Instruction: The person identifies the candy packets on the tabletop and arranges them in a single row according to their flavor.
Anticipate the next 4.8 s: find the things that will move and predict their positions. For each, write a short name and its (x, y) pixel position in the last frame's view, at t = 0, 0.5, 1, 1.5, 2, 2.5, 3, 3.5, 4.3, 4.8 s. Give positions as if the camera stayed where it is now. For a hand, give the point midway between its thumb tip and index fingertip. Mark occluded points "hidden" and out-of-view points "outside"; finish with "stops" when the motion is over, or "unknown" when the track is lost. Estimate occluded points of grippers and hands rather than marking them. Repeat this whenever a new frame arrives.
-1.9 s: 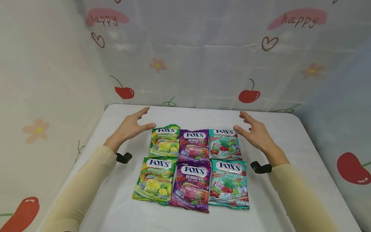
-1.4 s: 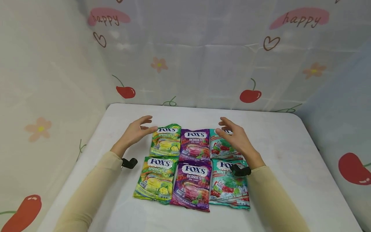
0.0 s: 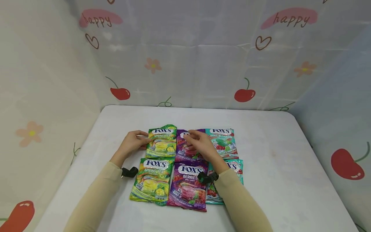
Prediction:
green Fox's candy packet: (162, 141) (162, 141) (161, 141) (160, 141) (158, 139) (154, 132) (147, 123) (141, 119) (136, 115) (137, 118)
left hand: (151, 137) (150, 138) (150, 139) (151, 138) (148, 133) (146, 125) (140, 119) (134, 114) (130, 112) (129, 114)
right hand: (188, 133) (177, 138) (174, 138) (174, 135) (170, 133) (168, 130) (158, 131) (152, 129) (148, 126) (147, 127)

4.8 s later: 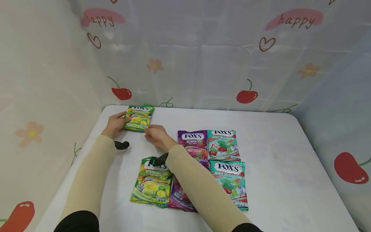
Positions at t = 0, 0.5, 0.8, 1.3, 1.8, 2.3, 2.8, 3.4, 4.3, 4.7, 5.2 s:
green Fox's candy packet: (152, 182) (152, 182) (152, 182) (152, 182) (152, 182) (152, 182) (152, 182) (152, 182) (152, 174) (155, 164) (160, 152)
left hand: (130, 114) (126, 114) (128, 114) (146, 121) (151, 136) (152, 147) (147, 156) (147, 165) (147, 159) (149, 150) (152, 137)
right hand: (148, 128) (154, 128) (154, 131) (162, 134) (170, 148) (179, 160) (180, 171) (176, 174) (173, 167) (175, 161) (176, 152)

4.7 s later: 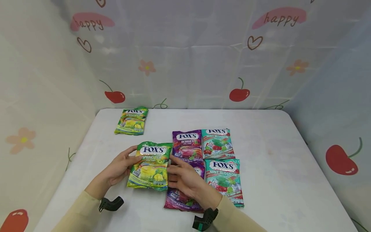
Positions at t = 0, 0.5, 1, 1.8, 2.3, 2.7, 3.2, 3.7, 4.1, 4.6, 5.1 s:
green Fox's candy packet: (150, 166) (155, 153) (157, 135) (157, 121) stops
left hand: (144, 151) (146, 138) (147, 125) (147, 116) (147, 113) (148, 116) (147, 117) (148, 119) (155, 123) (165, 134) (172, 142)
right hand: (170, 161) (171, 152) (171, 137) (168, 125) (169, 121) (171, 122) (172, 123) (174, 121) (180, 124) (198, 126) (206, 136)

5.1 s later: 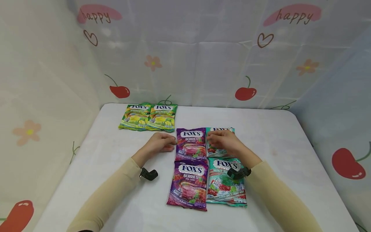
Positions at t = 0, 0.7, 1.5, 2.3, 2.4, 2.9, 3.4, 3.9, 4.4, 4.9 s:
purple Fox's Berries packet: (191, 144) (191, 144) (192, 144) (195, 137) (195, 134) (194, 124) (192, 115) (188, 115) (188, 118) (188, 119)
left hand: (176, 140) (180, 144) (182, 141) (184, 132) (183, 130) (183, 122) (183, 114) (178, 114) (177, 116) (175, 116)
right hand: (211, 135) (209, 141) (207, 141) (201, 137) (201, 135) (200, 125) (199, 116) (197, 115) (197, 118) (197, 120)

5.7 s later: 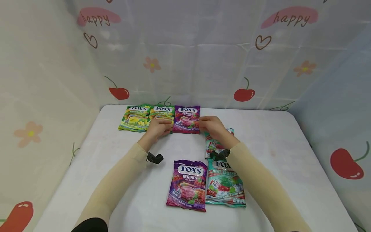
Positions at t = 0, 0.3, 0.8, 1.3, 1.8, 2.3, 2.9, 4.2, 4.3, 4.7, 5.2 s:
purple Fox's Berries packet: (188, 185) (188, 185) (188, 185) (188, 185) (188, 185) (188, 185) (188, 185) (185, 183) (187, 181) (193, 172) (201, 157)
left hand: (174, 124) (175, 128) (177, 136) (175, 147) (174, 153) (173, 163) (175, 171) (178, 167) (180, 167) (186, 157) (196, 145)
right hand: (200, 120) (204, 123) (208, 132) (211, 146) (214, 158) (214, 171) (210, 174) (204, 174) (205, 173) (208, 164) (213, 151)

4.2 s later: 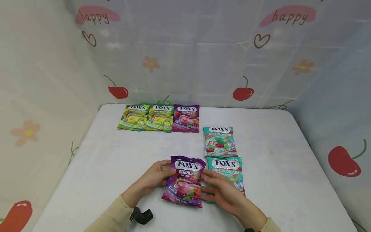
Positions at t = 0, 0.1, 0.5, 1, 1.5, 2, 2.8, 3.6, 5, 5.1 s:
purple Fox's Berries packet: (184, 181) (186, 180) (193, 171) (200, 156) (206, 142) (209, 130) (212, 114) stops
left hand: (178, 166) (179, 165) (186, 155) (195, 144) (198, 133) (200, 126) (201, 112) (202, 114) (203, 129) (203, 133)
right hand: (204, 172) (204, 171) (207, 163) (212, 150) (217, 138) (218, 126) (223, 112) (223, 113) (236, 126) (236, 129)

